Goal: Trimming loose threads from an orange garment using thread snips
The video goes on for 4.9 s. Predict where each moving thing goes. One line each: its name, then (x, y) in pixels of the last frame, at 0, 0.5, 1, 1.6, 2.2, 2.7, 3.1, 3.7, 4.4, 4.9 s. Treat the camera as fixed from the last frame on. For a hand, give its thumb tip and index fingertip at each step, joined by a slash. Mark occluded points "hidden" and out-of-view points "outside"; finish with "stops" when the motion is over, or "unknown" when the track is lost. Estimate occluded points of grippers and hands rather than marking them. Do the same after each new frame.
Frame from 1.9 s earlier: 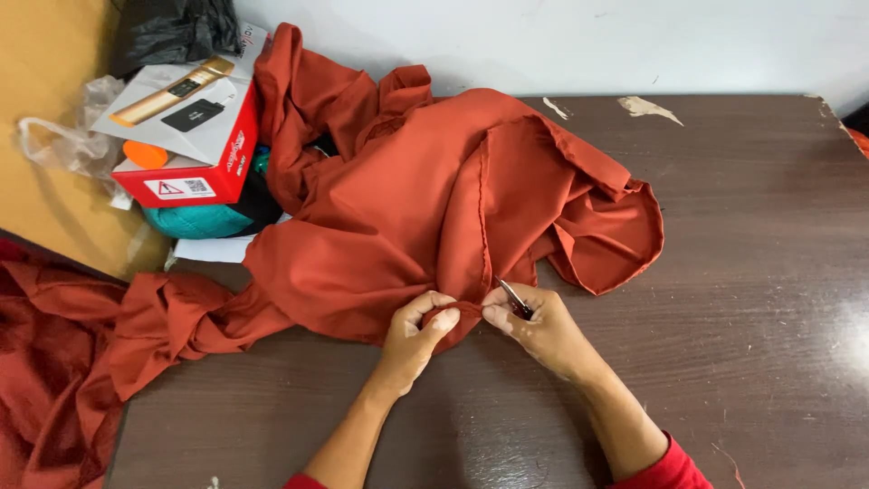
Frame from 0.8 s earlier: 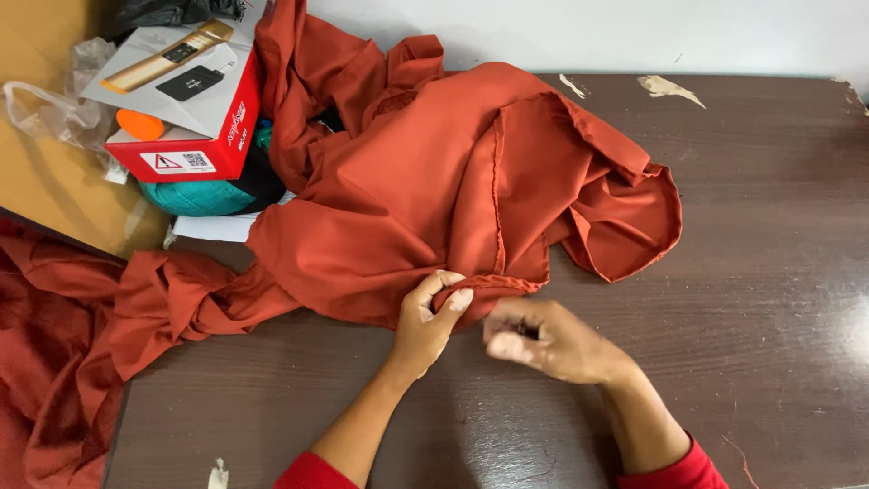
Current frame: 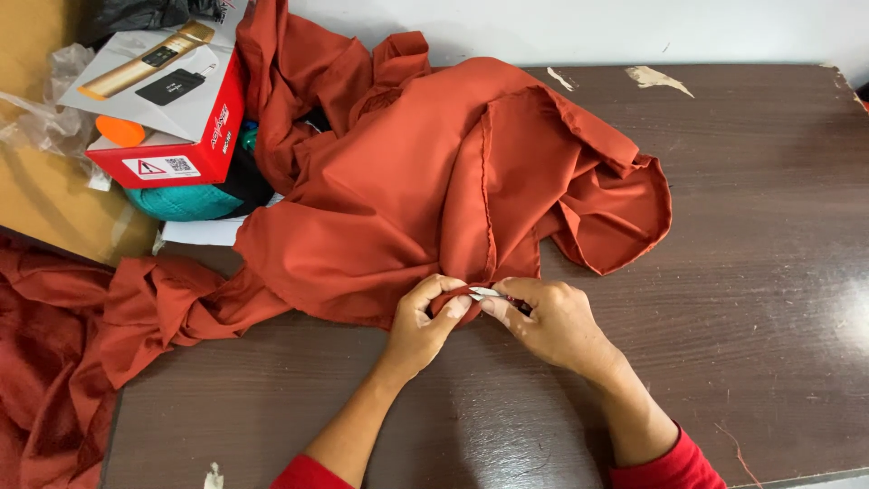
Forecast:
metal thread snips: (500, 299) (513, 316) (553, 295) (528, 293) (532, 286) (480, 305) (480, 304) (541, 287) (585, 240) (650, 236)
left hand: (470, 299)/(470, 290) (469, 301)/(470, 292) (471, 305)/(473, 295) (471, 307)/(470, 294) (474, 309)/(465, 291) (457, 305)/(446, 277) (461, 304)/(451, 280) (463, 297)/(454, 281) (472, 374)/(468, 373) (253, 288)/(271, 272)
right hand: (487, 307)/(490, 293) (498, 337)/(487, 314) (512, 310)/(517, 312) (485, 299)/(483, 290) (486, 299)/(487, 287) (466, 314)/(470, 307) (466, 311)/(465, 312) (505, 270)/(496, 282) (567, 251)/(565, 258) (631, 244)/(623, 244)

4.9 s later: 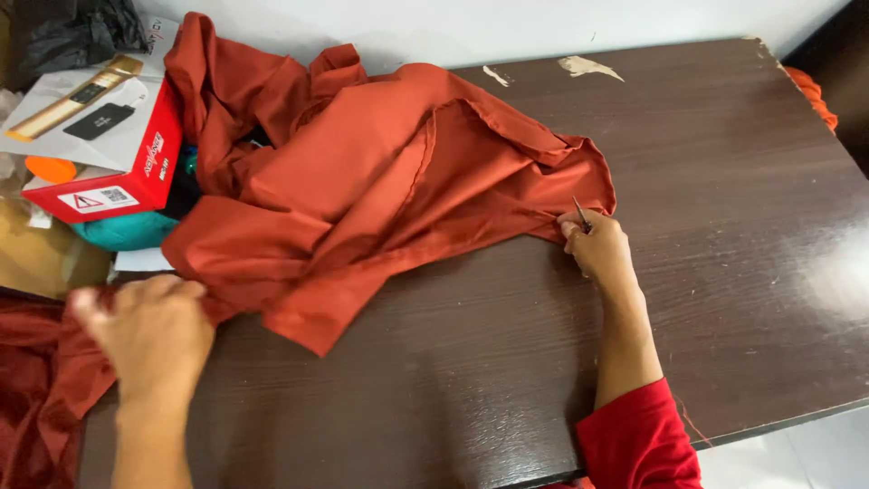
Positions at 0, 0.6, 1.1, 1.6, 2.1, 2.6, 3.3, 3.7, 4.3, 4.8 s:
orange garment: (380, 197) (394, 201) (387, 213) (386, 206) (373, 209) (371, 206) (378, 208) (379, 207) (374, 208) (371, 210)
metal thread snips: (582, 217) (585, 215) (547, 225) (537, 220) (432, 306) (429, 390) (442, 299) (439, 303) (481, 283) (465, 270)
left hand: (199, 307)/(217, 290) (412, 352)/(419, 339) (457, 345)/(483, 341) (380, 261)/(398, 254) (373, 277)/(402, 273) (381, 278)/(383, 282) (397, 290)/(399, 288) (402, 294)/(404, 290) (430, 317)/(407, 315) (416, 295)/(425, 285)
right hand: (566, 227)/(560, 228) (571, 218)/(577, 201) (546, 239)/(547, 235) (522, 241)/(510, 218) (421, 325)/(420, 288) (413, 409)/(416, 397) (429, 311)/(438, 293) (432, 314)/(438, 299) (472, 300)/(467, 281) (452, 282)/(451, 260)

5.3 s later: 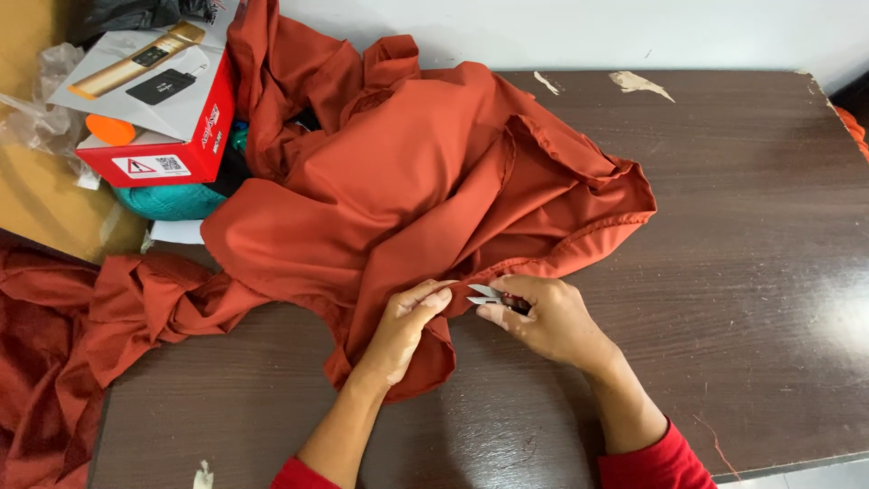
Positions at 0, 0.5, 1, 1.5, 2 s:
metal thread snips: (498, 297) (495, 303) (497, 300) (497, 304) (498, 324)
left hand: (456, 293)/(469, 282) (457, 305)/(470, 296) (456, 306)/(470, 303) stops
right hand: (485, 315)/(489, 287) (482, 316)/(487, 289) (481, 315)/(485, 289) (481, 318)/(484, 296) (490, 335)/(484, 317)

